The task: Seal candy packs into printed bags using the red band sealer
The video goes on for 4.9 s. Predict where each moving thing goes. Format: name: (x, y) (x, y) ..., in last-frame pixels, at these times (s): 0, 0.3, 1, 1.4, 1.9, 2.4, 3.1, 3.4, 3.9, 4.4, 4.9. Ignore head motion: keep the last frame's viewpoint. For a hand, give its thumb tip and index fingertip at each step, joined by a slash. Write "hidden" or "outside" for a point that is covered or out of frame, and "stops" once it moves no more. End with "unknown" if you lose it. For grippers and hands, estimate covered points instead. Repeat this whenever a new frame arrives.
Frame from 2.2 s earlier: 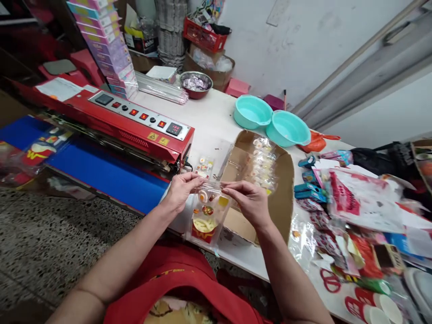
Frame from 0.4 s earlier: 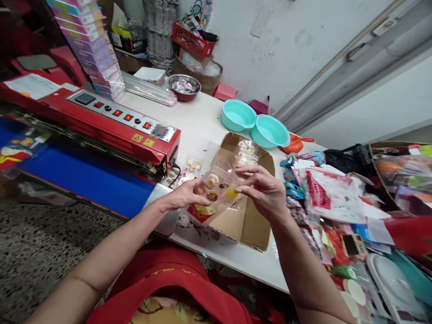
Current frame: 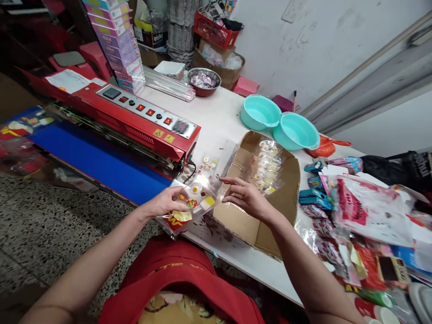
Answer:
clear candy bag with fries design: (189, 207) (178, 205) (168, 203) (152, 187) (106, 162) (106, 162) hidden hidden hidden hidden hidden
clear candy bag with fries design: (262, 186) (262, 186) (262, 186) (262, 186) (256, 191) (261, 193) (239, 218) (189, 214) (165, 200) (136, 180) (100, 154)
clear candy bag with fries design: hidden hidden hidden hidden hidden hidden hidden (253, 185) (253, 185) (253, 185) (268, 180)
left hand: (189, 208)/(188, 200) (184, 203)/(184, 194) (176, 167)/(173, 172) (154, 165)/(148, 163) (149, 169)/(143, 166) (175, 187)/(174, 186) (238, 182)/(232, 179) (194, 171)/(192, 179) (176, 170)/(172, 173) (136, 160)/(126, 156) (193, 183)/(187, 172)
right hand: (224, 199)/(227, 202) (203, 184)/(205, 187) (184, 176)/(191, 175) (188, 165)/(195, 165) (268, 187)/(277, 186) (272, 188)/(281, 192) (251, 195)/(251, 197) (208, 187)/(210, 187) (185, 174)/(193, 173) (237, 173)/(257, 174) (251, 186)/(292, 182)

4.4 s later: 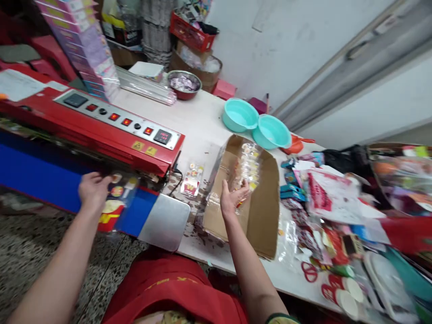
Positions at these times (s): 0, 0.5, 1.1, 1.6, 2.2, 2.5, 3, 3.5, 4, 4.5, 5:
clear candy bag with fries design: (116, 202) (65, 183) (65, 183) (65, 183) hidden hidden hidden hidden hidden hidden hidden
clear candy bag with fries design: (241, 185) (254, 185) (184, 232) (164, 234) (166, 236) (164, 235) (149, 220) (118, 196) (62, 179) stops
clear candy bag with fries design: hidden hidden (239, 192) (239, 192) (239, 192) (239, 192) (239, 192) (243, 187) (239, 188) (179, 228) (157, 233)
left hand: (116, 176)/(102, 173) (182, 199)/(174, 186) (182, 227)/(185, 206) (172, 216)/(168, 185) (164, 203)/(160, 203) (166, 197)/(163, 198) (158, 189)/(153, 188) (115, 176)/(97, 171) (217, 205)/(207, 183) (183, 220)/(184, 202) (166, 182)/(163, 190)
right hand: (225, 180)/(244, 179) (239, 192)/(275, 185) (202, 201)/(202, 195) (186, 206)/(191, 205) (182, 206)/(190, 205) (177, 198)/(184, 198) (170, 185)/(180, 183) (231, 186)/(256, 187) (220, 198)/(254, 181) (196, 195)/(200, 197) (173, 195)/(177, 194)

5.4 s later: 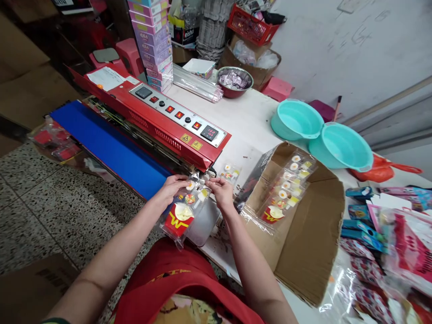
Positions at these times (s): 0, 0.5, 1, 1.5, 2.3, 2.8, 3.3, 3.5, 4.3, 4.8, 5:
clear candy bag with fries design: (184, 211) (157, 184) (125, 155) (125, 155) hidden hidden hidden hidden hidden hidden hidden
clear candy bag with fries design: (279, 206) (285, 196) (294, 197) (217, 233) (191, 225) (191, 222) (166, 183) (161, 175) (75, 114) stops
clear candy bag with fries design: hidden hidden hidden (277, 209) (277, 209) (277, 209) (277, 209) (280, 204) (231, 220) (206, 220) (209, 221)
left hand: (193, 182)/(189, 178) (159, 163)/(145, 152) (235, 203)/(229, 187) (214, 211)/(214, 198) (203, 190)/(198, 184) (200, 180)/(194, 182) unknown
right hand: (205, 180)/(210, 181) (268, 187)/(295, 191) (265, 205)/(317, 198) (237, 201)/(237, 183) (211, 196)/(211, 198) (208, 190)/(213, 188) (256, 181)/(269, 182) (270, 197)/(304, 206) (259, 202)/(282, 187) (233, 195)/(234, 198) (240, 196)/(241, 203)

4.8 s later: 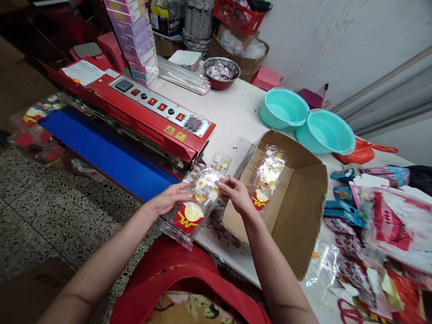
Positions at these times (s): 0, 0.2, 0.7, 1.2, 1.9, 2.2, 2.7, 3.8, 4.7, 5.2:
clear candy bag with fries design: (194, 209) (197, 209) (212, 161) (221, 166) (220, 170) stops
clear candy bag with fries design: (262, 191) (262, 191) (262, 191) (261, 187) (260, 195) (224, 203) (184, 213) (167, 205) (177, 196) (182, 195)
left hand: (194, 196)/(197, 187) (196, 202)/(197, 190) (208, 173)/(201, 162) (219, 169)/(217, 164) (261, 196)/(254, 183) (226, 199)/(224, 187) (187, 204)/(189, 194) (171, 197)/(175, 191) (150, 191)/(146, 190) (122, 195)/(119, 196)
right hand: (217, 182)/(221, 186) (225, 183)/(227, 190) (281, 185)/(284, 187) (250, 189)/(279, 190) unknown

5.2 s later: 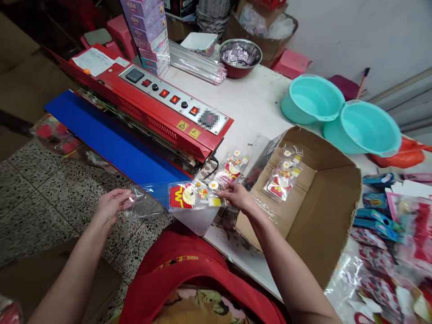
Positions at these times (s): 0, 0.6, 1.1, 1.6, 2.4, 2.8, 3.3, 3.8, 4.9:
clear candy bag with fries design: (192, 194) (186, 195) (183, 191) (188, 201) (192, 202) (191, 204) (183, 213) (180, 213) (182, 209)
left hand: (132, 192)/(130, 193) (184, 207)/(185, 190) (179, 204)/(180, 182) (181, 213)/(182, 192) (186, 213)/(191, 194) (191, 200)/(192, 200) (205, 196)/(204, 197) (185, 210)/(189, 204) (183, 205)/(191, 197)
right hand: (213, 192)/(223, 190) (191, 194)/(190, 191) (193, 193)/(192, 193) (215, 195)/(212, 194) (210, 195)/(216, 190) (209, 194)/(215, 189) (203, 204)/(206, 191) (202, 201)/(203, 192) (204, 199)/(204, 190)

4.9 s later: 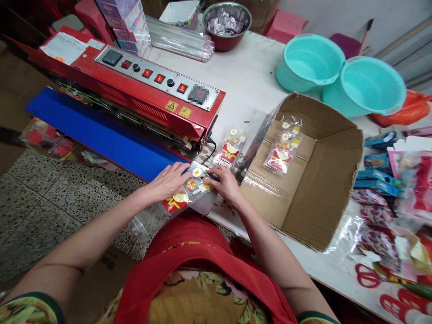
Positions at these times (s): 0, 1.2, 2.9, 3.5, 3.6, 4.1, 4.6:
clear candy bag with fries design: (184, 192) (183, 196) hidden (58, 113) (58, 113) (58, 113) hidden
clear candy bag with fries design: (281, 153) (281, 153) (288, 150) (257, 174) (247, 183) (200, 199) (199, 197)
left hand: (185, 188)/(191, 180) (202, 167)/(203, 167) unknown
right hand: (205, 180)/(204, 172) (205, 178)/(201, 178) (272, 156)/(307, 153) (261, 178)/(320, 159) (268, 169)/(306, 138) (214, 167)/(215, 167) (212, 163)/(218, 161)

